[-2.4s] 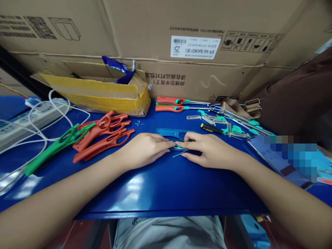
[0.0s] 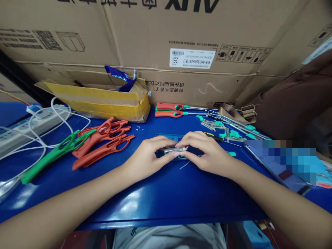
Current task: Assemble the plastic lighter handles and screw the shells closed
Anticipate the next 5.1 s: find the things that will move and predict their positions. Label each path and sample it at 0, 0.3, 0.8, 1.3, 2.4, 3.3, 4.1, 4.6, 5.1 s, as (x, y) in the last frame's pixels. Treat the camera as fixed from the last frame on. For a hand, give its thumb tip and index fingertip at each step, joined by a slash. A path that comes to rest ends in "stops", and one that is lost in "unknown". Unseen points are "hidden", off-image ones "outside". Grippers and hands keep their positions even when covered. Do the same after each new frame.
clear lighter fuel tank: (174, 149) (167, 141) (166, 144) (167, 151) stops
left hand: (179, 155)/(180, 148) (171, 143)/(170, 150) (175, 142)/(171, 149) (178, 151)/(177, 157) (178, 153)/(179, 158) (178, 154)/(179, 160) (178, 155)/(180, 160) (178, 156)/(181, 159) (179, 155)/(179, 162)
right hand: (181, 152)/(177, 150) (189, 149)/(185, 146) (184, 158)/(185, 160) (182, 153)/(184, 155) (182, 154)/(182, 156) (180, 155)/(182, 158) stops

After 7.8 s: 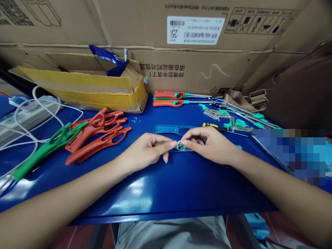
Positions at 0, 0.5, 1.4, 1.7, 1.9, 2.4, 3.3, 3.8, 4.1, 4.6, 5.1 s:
blue lighter shell half: (175, 151) (175, 151) (174, 149) (173, 149) (173, 147) (173, 148) (171, 144) (171, 145) (172, 147) stops
left hand: (178, 144)/(181, 148) (179, 144)/(183, 147) (171, 145)/(172, 144) (171, 144)/(171, 145) (169, 143)/(170, 142) (169, 147)/(172, 144) (161, 145)/(164, 144) (158, 148)/(161, 144) (168, 148)/(172, 145) stops
right hand: (181, 144)/(181, 147) (181, 144)/(180, 147) (184, 151)/(177, 142) (183, 151)/(178, 143) (185, 151)/(179, 142) (185, 150)/(179, 143) (186, 150)/(180, 143) (185, 151)/(179, 143) (185, 151)/(179, 143) (184, 149)/(178, 143) (184, 147)/(178, 142)

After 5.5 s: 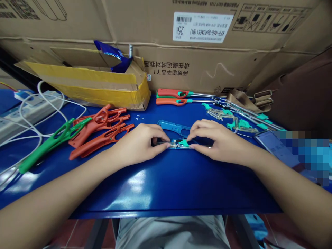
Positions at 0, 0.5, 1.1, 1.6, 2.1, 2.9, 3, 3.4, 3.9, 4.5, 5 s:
left hand: (169, 145)/(172, 144) (175, 148)/(182, 144) (174, 150)/(185, 149) (173, 147)/(182, 146) (167, 146)/(168, 143) (159, 146)/(164, 144) (159, 146)/(164, 145) (167, 148)/(171, 142) (171, 146)/(175, 143) (169, 146)/(170, 144) (168, 145)/(169, 143)
right hand: (191, 146)/(188, 144) (192, 146)/(191, 147) (193, 145)/(192, 147) (193, 146)/(191, 148) (191, 155)/(178, 148) (191, 161)/(174, 145) (191, 162)/(174, 146) (186, 151)/(175, 139) (187, 149)/(175, 141) (194, 157)/(179, 142) (200, 166)/(183, 143)

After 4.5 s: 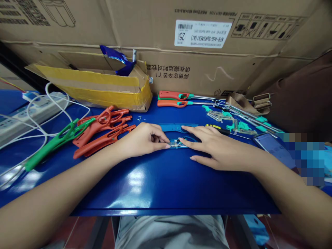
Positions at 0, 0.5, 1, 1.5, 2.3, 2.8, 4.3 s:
blue lighter shell half: (174, 146) (175, 145) (176, 144) (180, 142) (179, 145) stops
left hand: (170, 147)/(171, 144) (168, 146)/(169, 144) (171, 145)/(173, 138) (175, 147)/(185, 144) (173, 150)/(184, 148) stops
right hand: (194, 158)/(179, 143) (200, 166)/(183, 144) (191, 142)/(180, 136) (196, 146)/(189, 148) (193, 144)/(190, 146) (191, 145)/(190, 148) (193, 146)/(190, 151)

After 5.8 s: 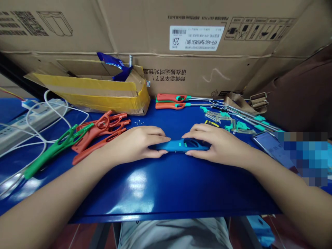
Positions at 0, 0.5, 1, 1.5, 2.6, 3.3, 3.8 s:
blue lighter shell half: (178, 145) (178, 147) (178, 148) (178, 144) (181, 141) (177, 138) (177, 145)
blue lighter shell half: (178, 151) (178, 152) (178, 153) (178, 148) (181, 145) (177, 142) (177, 140)
left hand: (166, 152)/(172, 143) (166, 154)/(171, 145) (166, 155)/(170, 149) (169, 149)/(173, 144) (178, 145)/(182, 139) (171, 142)/(173, 140) (170, 149)/(172, 141)
right hand: (189, 153)/(182, 141) (188, 154)/(183, 143) (186, 156)/(183, 146) (187, 149)/(183, 149) (189, 150)/(181, 141) (197, 145)/(204, 148) (195, 150)/(201, 143)

